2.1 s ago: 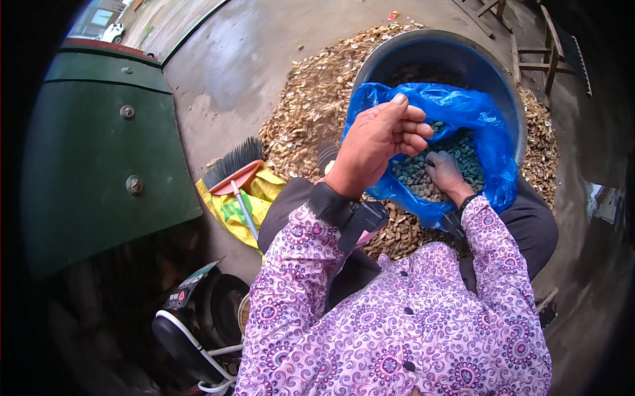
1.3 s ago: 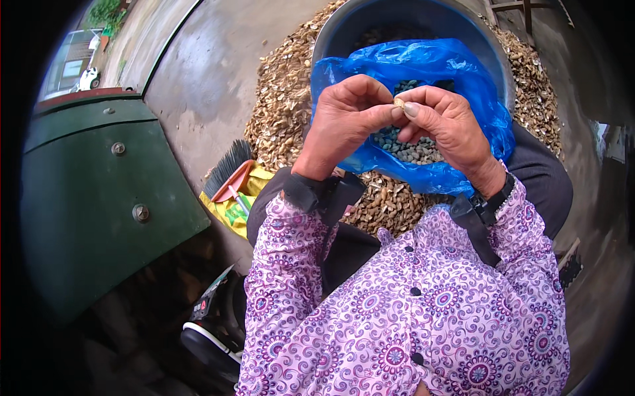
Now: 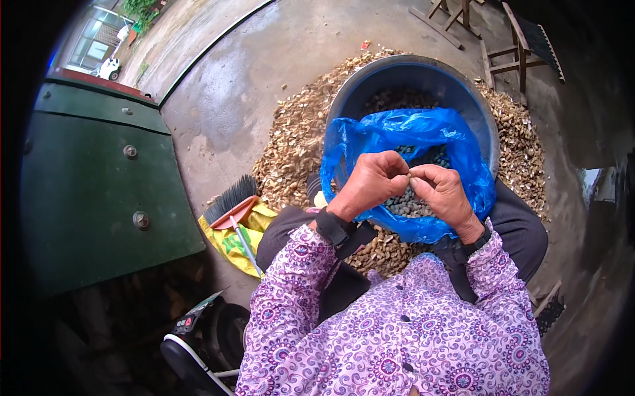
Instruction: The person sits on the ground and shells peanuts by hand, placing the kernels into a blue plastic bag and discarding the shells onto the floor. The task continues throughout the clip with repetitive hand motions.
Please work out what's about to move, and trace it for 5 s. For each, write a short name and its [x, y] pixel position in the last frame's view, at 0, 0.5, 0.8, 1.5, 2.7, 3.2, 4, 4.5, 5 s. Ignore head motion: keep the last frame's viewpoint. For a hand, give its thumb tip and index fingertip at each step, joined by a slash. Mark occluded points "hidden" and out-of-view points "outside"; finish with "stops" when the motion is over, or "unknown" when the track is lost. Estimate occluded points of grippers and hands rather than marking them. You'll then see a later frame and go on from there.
peanut pod: [409, 176] [416, 179] [411, 190] [422, 205] [424, 184] [416, 190] [370, 166] hidden hidden
left hand: [409, 182]/[409, 175] [415, 180]/[410, 181] [410, 191]/[407, 189] [423, 207]/[419, 206] [403, 182]/[405, 178] [415, 194]/[414, 194] [384, 184]/[380, 166] [378, 179]/[367, 148] [396, 191]/[387, 165]
right hand: [415, 182]/[411, 176] [420, 182]/[417, 180] [416, 195]/[412, 190] [425, 210]/[423, 211] [424, 188]/[425, 189] [419, 187]/[416, 194] [369, 163]/[368, 167] [517, 119]/[486, 110] [444, 104]/[415, 117]

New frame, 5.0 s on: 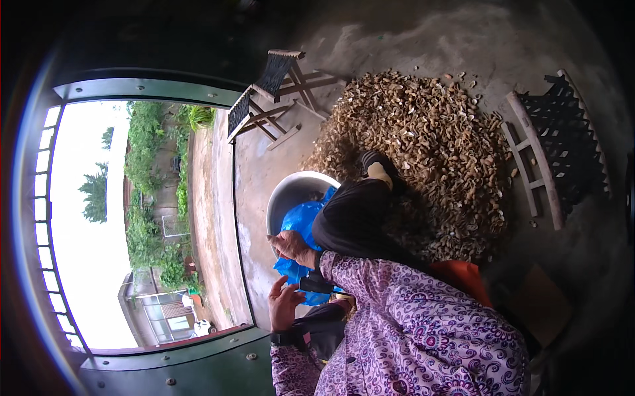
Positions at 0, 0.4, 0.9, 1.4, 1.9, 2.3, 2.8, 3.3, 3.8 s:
right hand: [267, 236]/[276, 247] [245, 255]/[257, 267] outside/[246, 386] outside/[261, 394] outside outside outside outside [340, 337]/[349, 325]

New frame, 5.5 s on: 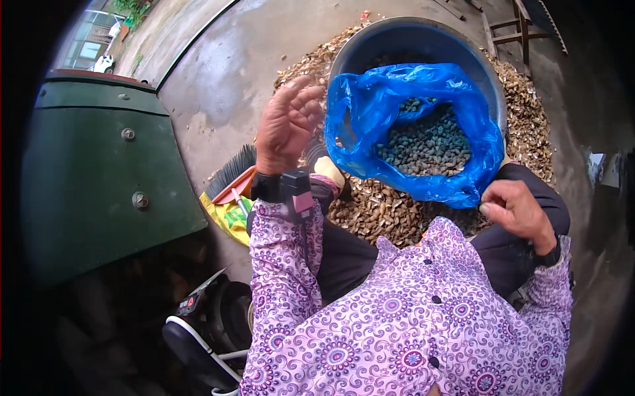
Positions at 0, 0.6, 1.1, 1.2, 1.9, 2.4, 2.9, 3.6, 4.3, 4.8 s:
peanut pod: hidden hidden hidden hidden hidden hidden hidden [434, 108] [492, 127] [497, 134]
left hand: [290, 84]/[308, 76] [335, 73]/[349, 69] [376, 76]/[385, 75] [375, 78]/[384, 76] [388, 81]/[394, 80] [390, 86]/[395, 85] [391, 94]/[395, 89] [429, 104]/[425, 100] [492, 126]/[490, 125] [498, 136]/[494, 133]
right hand: [486, 210]/[490, 206] [473, 148]/[475, 152] [444, 145]/[447, 141] [437, 141]/[440, 132] [416, 165]/[415, 152] [413, 139]/[415, 132] [377, 135]/[379, 128] [441, 114]/[435, 113] [497, 130]/[491, 131] [501, 139]/[495, 139]

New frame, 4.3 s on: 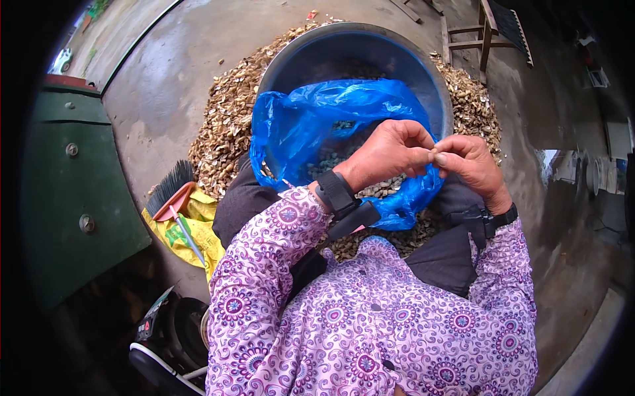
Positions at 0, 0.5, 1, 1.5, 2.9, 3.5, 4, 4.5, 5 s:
peanut pod: [434, 153] [439, 158] [417, 156] [404, 156] [397, 138] [388, 146] [364, 152] hidden hidden
left hand: [433, 154]/[431, 151] [439, 161]/[436, 157] [417, 156]/[413, 155] [405, 157]/[400, 155] [387, 139]/[385, 136] [349, 136]/[350, 135] [366, 155]/[365, 154] [338, 118]/[338, 117] [337, 118]/[338, 120]
right hand: [439, 158]/[432, 157] [443, 164]/[436, 163] [422, 161]/[416, 160] [410, 160]/[407, 158] [404, 137]/[396, 139] [390, 147]/[394, 147] [368, 148]/[362, 158] [477, 100]/[463, 102] [488, 112]/[464, 112]

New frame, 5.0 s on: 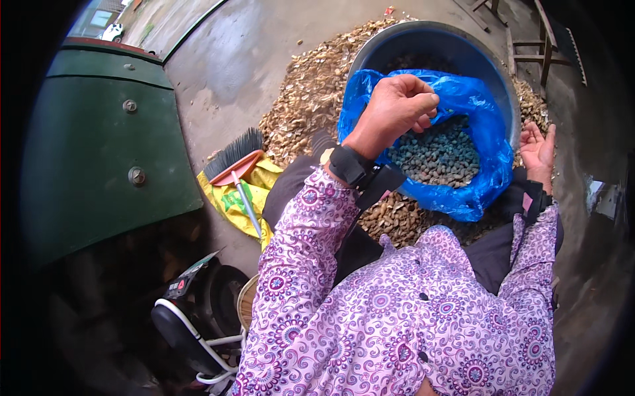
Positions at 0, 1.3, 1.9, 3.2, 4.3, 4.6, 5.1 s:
peanut pod: hidden hidden [431, 122] [436, 134] [466, 133] [452, 140] hidden
left hand: [438, 99]/[436, 102] [431, 107]/[429, 109] [429, 113]/[424, 113] [438, 137]/[436, 134] [440, 132]/[438, 130] [454, 144]/[450, 140] [442, 111]/[441, 106]
right hand: [550, 124]/[528, 121] [426, 151]/[430, 149] [435, 127]/[435, 129] [442, 140]/[434, 136] [468, 131]/[464, 131] [457, 136]/[451, 137] [510, 126]/[497, 125]

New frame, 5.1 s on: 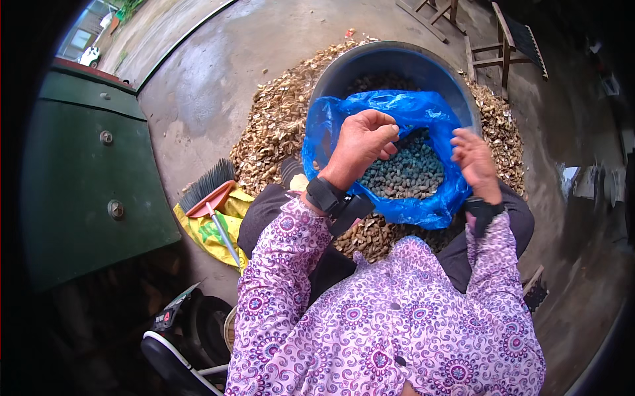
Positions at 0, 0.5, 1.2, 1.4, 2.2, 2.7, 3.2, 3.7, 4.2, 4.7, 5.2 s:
peanut pod: hidden hidden hidden hidden [401, 151] [391, 142] [388, 144] [390, 151] [390, 161] [395, 160] [398, 165]
left hand: [398, 129]/[397, 124] [385, 127]/[387, 125] [393, 132]/[394, 133] [393, 129]/[394, 130] [405, 156]/[400, 149] [393, 144]/[388, 141] [389, 147]/[386, 142] [389, 155]/[390, 150] [391, 168]/[391, 165] [391, 164]/[392, 164] [394, 167]/[395, 169]
right hand: [469, 133]/[457, 134] [406, 161]/[404, 151] [427, 170]/[423, 164] [431, 160]/[430, 155] [400, 156]/[394, 155] [399, 142]/[391, 144] [394, 150]/[386, 148] [398, 157]/[392, 151] [397, 165]/[394, 165] [403, 164]/[398, 163] [401, 168]/[404, 171]

